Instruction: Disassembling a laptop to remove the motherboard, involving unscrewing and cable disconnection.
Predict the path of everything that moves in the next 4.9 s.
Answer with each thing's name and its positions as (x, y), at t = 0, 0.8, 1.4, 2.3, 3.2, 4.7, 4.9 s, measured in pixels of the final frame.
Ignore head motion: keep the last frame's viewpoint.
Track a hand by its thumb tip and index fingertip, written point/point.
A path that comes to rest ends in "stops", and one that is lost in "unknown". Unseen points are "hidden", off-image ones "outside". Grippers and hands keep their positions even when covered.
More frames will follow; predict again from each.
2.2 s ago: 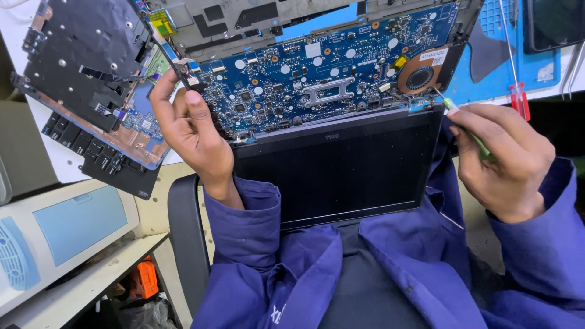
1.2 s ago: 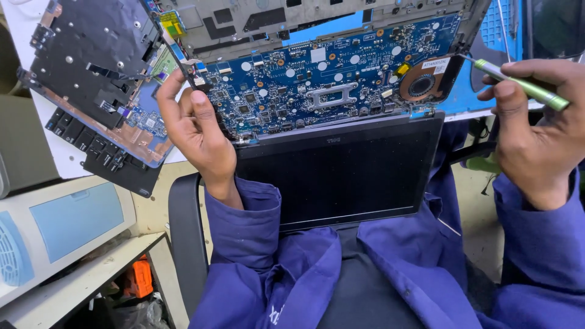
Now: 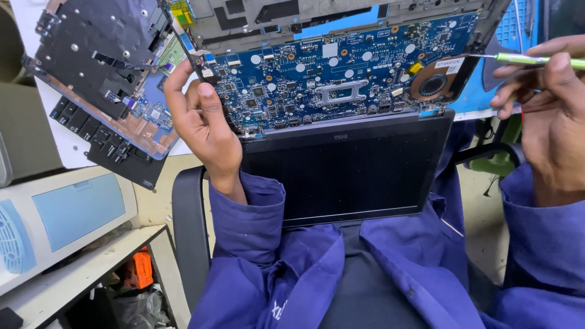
green precision screwdriver: (530, 60) (410, 147) (361, 156) (278, 165) (257, 96) (200, 87) (188, 98)
open laptop with exposed blue motherboard: (336, 96) (321, 105) (303, 107) (281, 111) (258, 98) (238, 57) (239, 55)
left hand: (203, 88)/(193, 64) (205, 96)/(194, 65) (202, 98)/(202, 62) (194, 95)/(198, 57) (190, 91)/(190, 55) (209, 71)/(202, 37) (206, 72)/(203, 37)
right hand: (554, 55)/(529, 54) (404, 154)/(403, 135) (361, 162)/(355, 145) (272, 167)/(273, 158) (244, 102)/(257, 84) (174, 71)/(195, 65) (165, 79)/(181, 69)

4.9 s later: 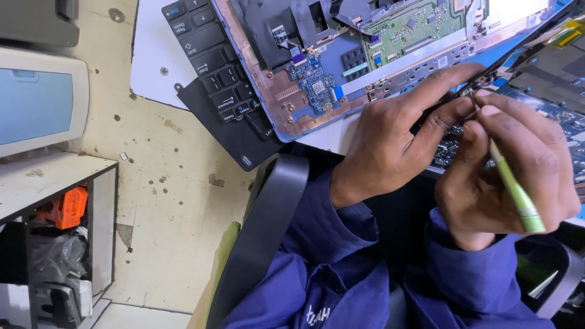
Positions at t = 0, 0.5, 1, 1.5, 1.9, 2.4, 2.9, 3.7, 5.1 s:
green precision screwdriver: (505, 166) (535, 165) (537, 156) (527, 166) (508, 168) (529, 154) (521, 152) (480, 159) (543, 144)
open laptop with exposed blue motherboard: (567, 137) (574, 134) (566, 134) (559, 131) (566, 137) (559, 125) (555, 124) (565, 134) (570, 131)
left hand: (461, 110)/(473, 64) (463, 112)/(474, 66) (473, 119)/(476, 67) (471, 116)/(472, 63) (466, 111)/(471, 60) (460, 117)/(468, 63) (463, 111)/(470, 61) (449, 104)/(467, 60) (471, 118)/(473, 63)
right hand: (475, 122)/(486, 113) (500, 131)/(510, 120) (504, 133)/(512, 115) (498, 121)/(506, 114) (479, 124)/(488, 116) (497, 129)/(506, 116) (488, 117)/(494, 107) (460, 115)/(471, 100) (508, 113)/(512, 105)

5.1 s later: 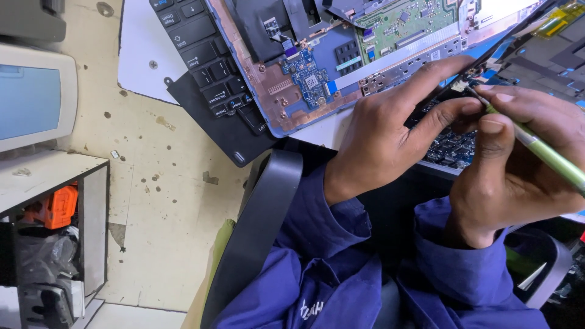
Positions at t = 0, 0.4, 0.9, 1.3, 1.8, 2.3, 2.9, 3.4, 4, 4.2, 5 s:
green precision screwdriver: (532, 142) (529, 139) (505, 159) (528, 149) (530, 135) (527, 134) (517, 149) (509, 154) (528, 152) (531, 144) (559, 140)
open laptop with exposed blue motherboard: (558, 128) (553, 127) (556, 127) (555, 124) (557, 122) (554, 121) (553, 119) (558, 121) (548, 116) (551, 119) (533, 139)
left hand: (463, 115)/(464, 61) (461, 110)/(462, 59) (462, 109)/(462, 60) (464, 117)/(462, 60) (461, 113)/(462, 57) (461, 111)/(461, 56) (460, 109)/(462, 54) (455, 102)/(462, 54) (465, 117)/(461, 55) (466, 113)/(465, 52) (468, 103)/(469, 54)
right hand: (498, 111)/(502, 103) (496, 103)/(500, 102) (474, 122)/(485, 108) (493, 124)/(501, 109) (500, 114)/(503, 101) (497, 107)/(499, 98) (486, 113)/(495, 102) (470, 115)/(484, 100) (501, 137)/(515, 114) (498, 122)/(512, 103) (553, 131)/(535, 117)

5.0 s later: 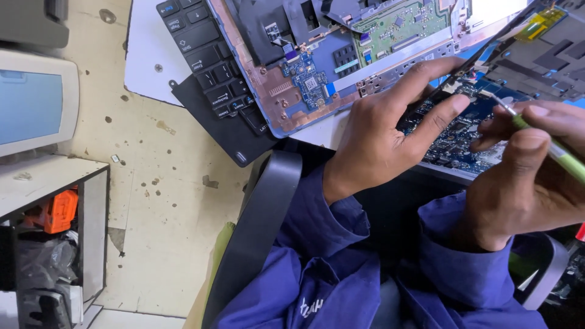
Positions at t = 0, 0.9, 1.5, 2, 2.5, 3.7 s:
green precision screwdriver: (545, 143) (488, 169) (474, 177) (482, 179) (476, 179) (493, 158)
open laptop with exposed blue motherboard: (521, 142) (522, 154) (571, 165) (565, 167) (566, 166) (549, 161)
left hand: (459, 108)/(459, 62) (449, 108)/(464, 68) (460, 95)/(464, 63) (453, 96)/(455, 62) (455, 98)/(457, 63) (448, 106)/(457, 68)
right hand: (539, 134)/(523, 121) (505, 156)/(472, 109) (488, 166)/(475, 91) (494, 172)/(480, 94) (490, 170)/(480, 89) (481, 96)/(497, 67)

